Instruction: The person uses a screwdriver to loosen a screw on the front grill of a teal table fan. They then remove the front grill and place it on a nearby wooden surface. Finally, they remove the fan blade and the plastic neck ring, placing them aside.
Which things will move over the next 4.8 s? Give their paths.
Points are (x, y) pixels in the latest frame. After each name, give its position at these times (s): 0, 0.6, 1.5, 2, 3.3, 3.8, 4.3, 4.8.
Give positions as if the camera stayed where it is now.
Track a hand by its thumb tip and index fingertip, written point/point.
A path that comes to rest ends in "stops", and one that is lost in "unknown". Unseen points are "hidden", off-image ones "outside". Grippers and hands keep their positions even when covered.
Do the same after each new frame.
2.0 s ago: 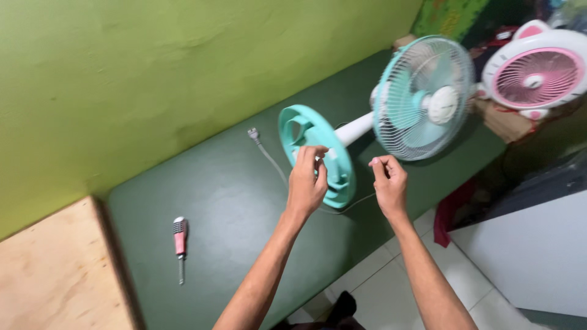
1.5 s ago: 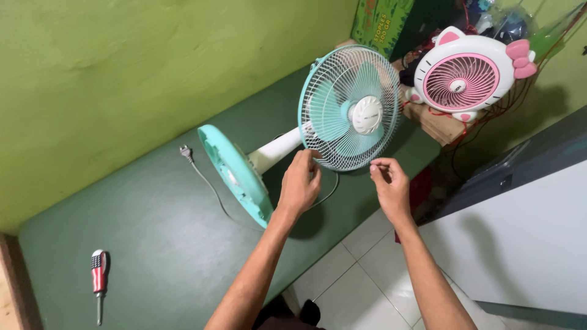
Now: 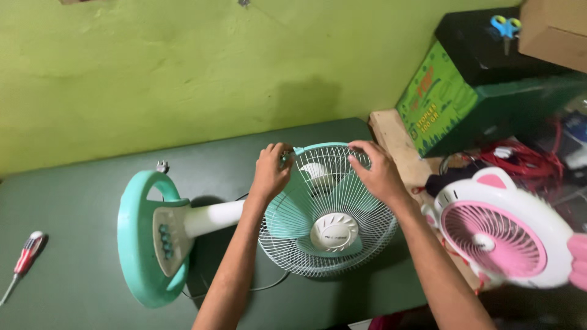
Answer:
white wire front fan grill: (330, 215) (330, 214) (335, 216) (331, 223) (177, 298) outside outside outside
left hand: (292, 158)/(290, 149) (292, 154)/(285, 150) (286, 151)/(276, 151) (257, 207)/(257, 208) outside/(41, 328) outside outside outside
right hand: (351, 158)/(352, 147) (335, 168)/(346, 153) (341, 177)/(355, 152) (365, 168)/(370, 148) (264, 219)/(271, 197) (66, 299)/(91, 277) outside outside

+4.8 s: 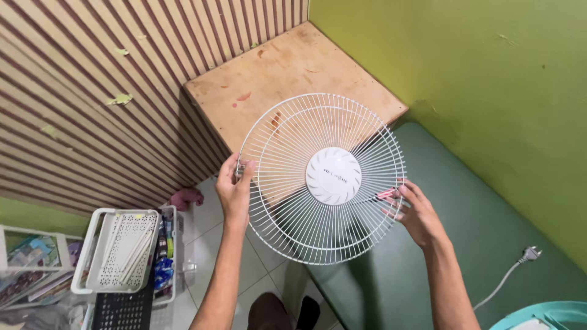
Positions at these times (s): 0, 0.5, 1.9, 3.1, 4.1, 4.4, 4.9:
white wire front fan grill: (326, 177) (322, 129) (313, 125) (315, 99) stops
left hand: (251, 164)/(241, 154) (271, 96)/(262, 84) (286, 104)/(277, 89) outside outside outside outside
right hand: (403, 189)/(399, 182) (365, 146)/(384, 144) (336, 135)/(361, 139) outside outside outside outside

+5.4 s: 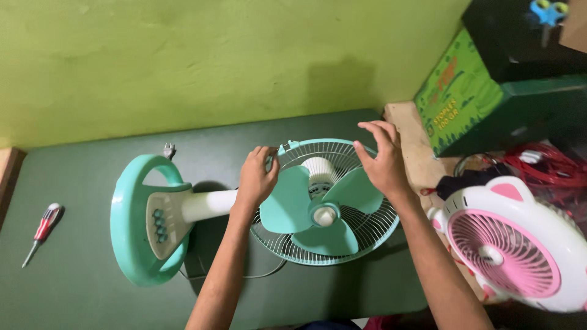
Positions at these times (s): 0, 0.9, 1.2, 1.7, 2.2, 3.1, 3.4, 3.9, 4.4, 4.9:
teal plastic grill ring: (327, 202) (325, 206) (326, 205) (329, 208) (296, 241) (79, 285) (2, 304) outside outside outside
left hand: (276, 158)/(276, 149) (278, 164)/(277, 156) (282, 161)/(278, 155) (283, 169)/(279, 160) (211, 220)/(216, 217) outside outside outside outside outside
right hand: (357, 145)/(362, 128) (347, 149)/(346, 140) (349, 148)/(347, 139) (356, 157)/(354, 147) (315, 186)/(309, 180) (42, 324)/(46, 316) outside (1, 236)/outside (49, 217)/(43, 208) (59, 225)/(54, 220)

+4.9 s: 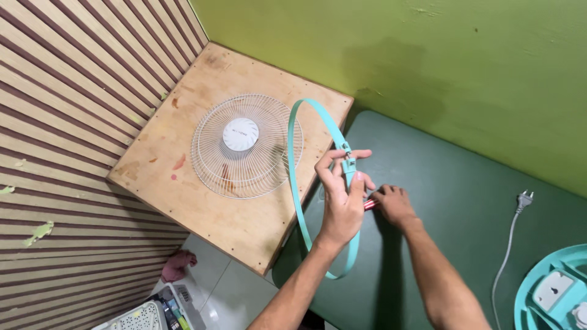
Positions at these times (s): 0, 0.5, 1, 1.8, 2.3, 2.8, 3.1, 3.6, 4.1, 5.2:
teal plastic grill ring: (323, 188) (345, 184) (408, 152) (389, 174) (387, 176) (389, 176) (392, 175) (394, 167) (401, 177) (473, 208)
flag-pattern screwdriver: (370, 204) (455, 173) (480, 212) (469, 214) (473, 214) (471, 208) (475, 205) (478, 192) (484, 212) (553, 248)
left hand: (358, 174)/(343, 150) (384, 154)/(380, 122) (419, 171)/(406, 129) (420, 188)/(407, 147) (426, 187)/(412, 146) (425, 185)/(409, 146) (423, 184)/(412, 144) (426, 175)/(411, 146) (425, 187)/(420, 171) (488, 230)/(491, 216)
right hand: (377, 205)/(372, 197) (452, 188)/(460, 177) (482, 232)/(495, 212) (472, 233)/(483, 214) (476, 233)/(483, 213) (473, 225)/(478, 208) (480, 224)/(493, 202) (547, 205)/(558, 203) (557, 249)/(553, 230) outside

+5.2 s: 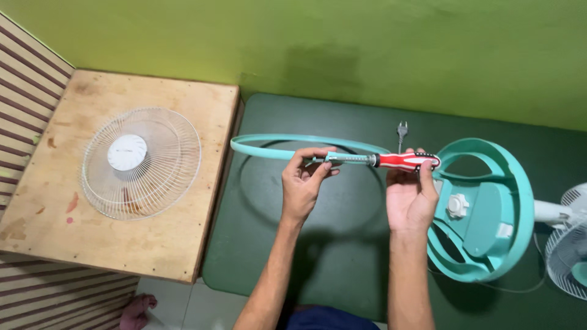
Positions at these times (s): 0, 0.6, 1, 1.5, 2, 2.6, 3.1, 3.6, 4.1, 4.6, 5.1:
teal plastic grill ring: (312, 149) (328, 146) (325, 142) (321, 140) (321, 142) (321, 142) (322, 144) (320, 145) (306, 147) (280, 145) (271, 144)
flag-pattern screwdriver: (385, 160) (395, 166) (397, 164) (397, 160) (396, 164) (394, 164) (397, 166) (395, 167) (376, 162) (352, 171) (343, 170)
left hand: (328, 164)/(326, 151) (340, 165)/(332, 156) (341, 166)/(334, 158) (340, 166)/(336, 157) (339, 165)/(336, 156) (338, 169)/(334, 160) (341, 172)/(337, 163) (336, 170)/(332, 161) (321, 167)/(311, 159) (295, 175)/(291, 165) (285, 173)/(282, 166)
right hand: (433, 162)/(428, 149) (442, 161)/(429, 151) (443, 157)/(434, 150) (443, 160)/(444, 151) (445, 167)/(443, 152) (440, 165)/(444, 153) (444, 171)/(447, 155) (442, 168)/(444, 155) (422, 165)/(426, 149) (398, 176)/(397, 162) (386, 173)/(395, 160)

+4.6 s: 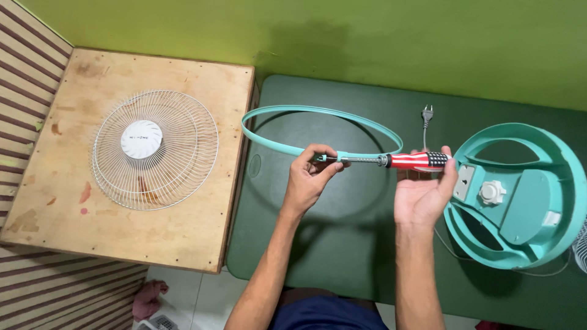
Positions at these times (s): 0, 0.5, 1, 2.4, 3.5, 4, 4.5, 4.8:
teal plastic grill ring: (322, 133) (312, 133) (313, 130) (309, 124) stops
flag-pattern screwdriver: (395, 160) (388, 160) (384, 158) (379, 155) (382, 153) (384, 155) stops
left hand: (338, 166)/(334, 155) (328, 164)/(324, 156) (327, 163)/(322, 154) (321, 158)/(313, 148) (326, 161)/(320, 151) stops
right hand: (450, 166)/(446, 152) (441, 164)/(447, 150) (436, 160)/(436, 143) (429, 153)/(429, 136) (434, 159)/(434, 142) (437, 158)/(432, 141) (437, 153)/(438, 137) (434, 158)/(433, 144)

